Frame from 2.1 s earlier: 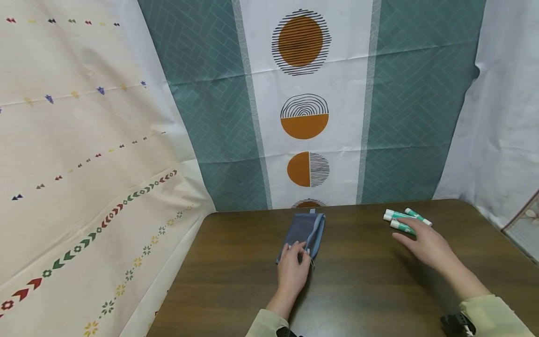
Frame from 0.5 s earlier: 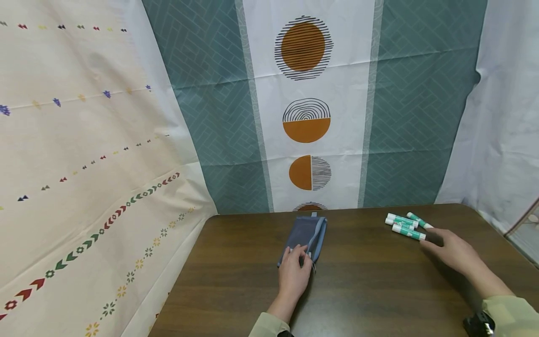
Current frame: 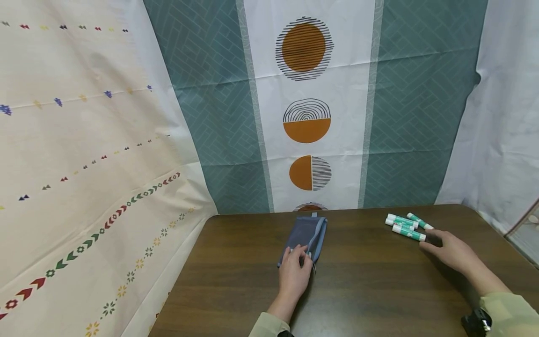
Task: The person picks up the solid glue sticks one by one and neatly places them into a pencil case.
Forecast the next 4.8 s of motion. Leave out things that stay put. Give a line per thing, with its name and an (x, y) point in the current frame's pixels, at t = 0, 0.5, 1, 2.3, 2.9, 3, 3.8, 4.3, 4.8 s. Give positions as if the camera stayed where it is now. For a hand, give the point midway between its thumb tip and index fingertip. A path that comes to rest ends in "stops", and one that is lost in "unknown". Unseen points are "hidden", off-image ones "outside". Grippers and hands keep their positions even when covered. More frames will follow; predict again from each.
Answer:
green and white glue stick: (408, 233) (408, 233) (408, 234) (409, 235) (403, 233) (400, 232) (371, 233) (356, 235) (343, 238)
right hand: (422, 237) (422, 239) (422, 241) (423, 241) (417, 237) (414, 237) (383, 237) (368, 240) (353, 242)

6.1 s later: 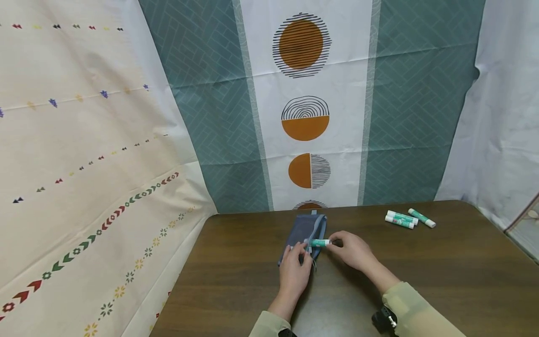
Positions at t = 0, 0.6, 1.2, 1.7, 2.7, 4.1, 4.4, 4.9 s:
green and white glue stick: (317, 242) (311, 244) (306, 246) (304, 246) stops
right hand: (326, 246) (320, 247) (315, 249) (313, 251) (313, 251) (329, 247) (339, 244) (361, 239)

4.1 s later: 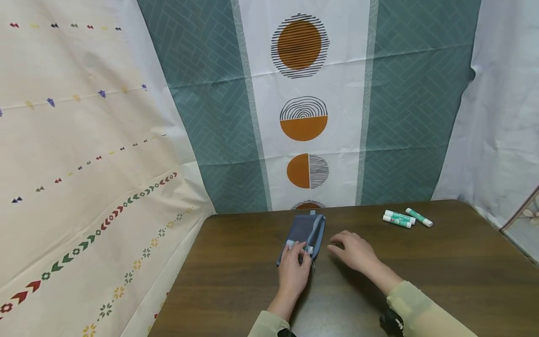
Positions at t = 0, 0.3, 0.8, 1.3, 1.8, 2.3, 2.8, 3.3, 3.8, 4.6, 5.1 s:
right hand: (327, 246) (337, 244) (359, 238) (380, 233) (393, 226) (405, 221) (419, 222) (426, 221) stops

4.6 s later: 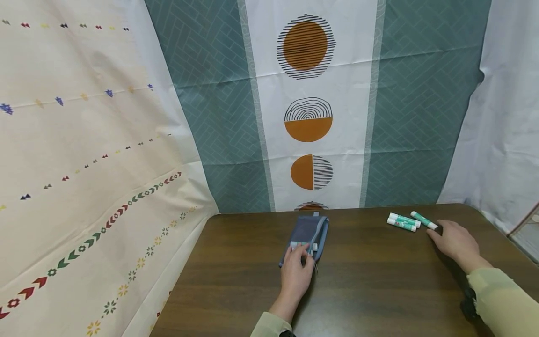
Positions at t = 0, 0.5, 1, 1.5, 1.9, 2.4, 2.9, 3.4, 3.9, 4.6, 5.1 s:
green and white glue stick: (424, 220) (424, 220) (423, 221) (424, 221) (427, 221) (429, 220) (418, 219) (404, 217) (385, 219) (364, 227) (351, 232)
right hand: (434, 228) (434, 228) (435, 229) (437, 231) (440, 229) (442, 228) (431, 225) (416, 224) (395, 227) (374, 234) (361, 238)

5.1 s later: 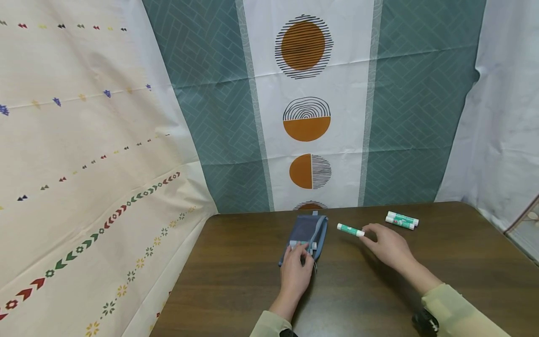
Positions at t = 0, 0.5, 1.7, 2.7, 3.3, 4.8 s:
green and white glue stick: (350, 230) (341, 235) (322, 241) (314, 243) (309, 243) (305, 242)
right hand: (360, 237) (350, 241) (331, 246) (322, 248) (317, 247) (315, 246)

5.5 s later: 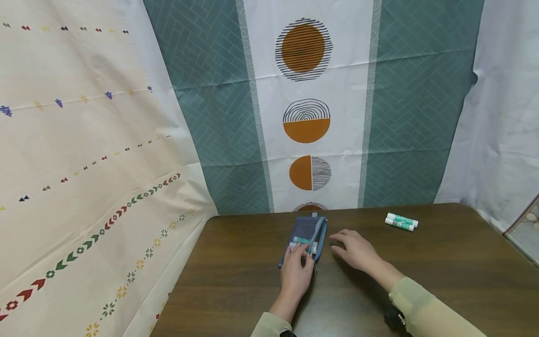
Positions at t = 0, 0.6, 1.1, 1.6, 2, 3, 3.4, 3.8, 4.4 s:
right hand: (329, 245) (349, 242) (363, 239) (380, 237) (392, 234) (411, 230) stops

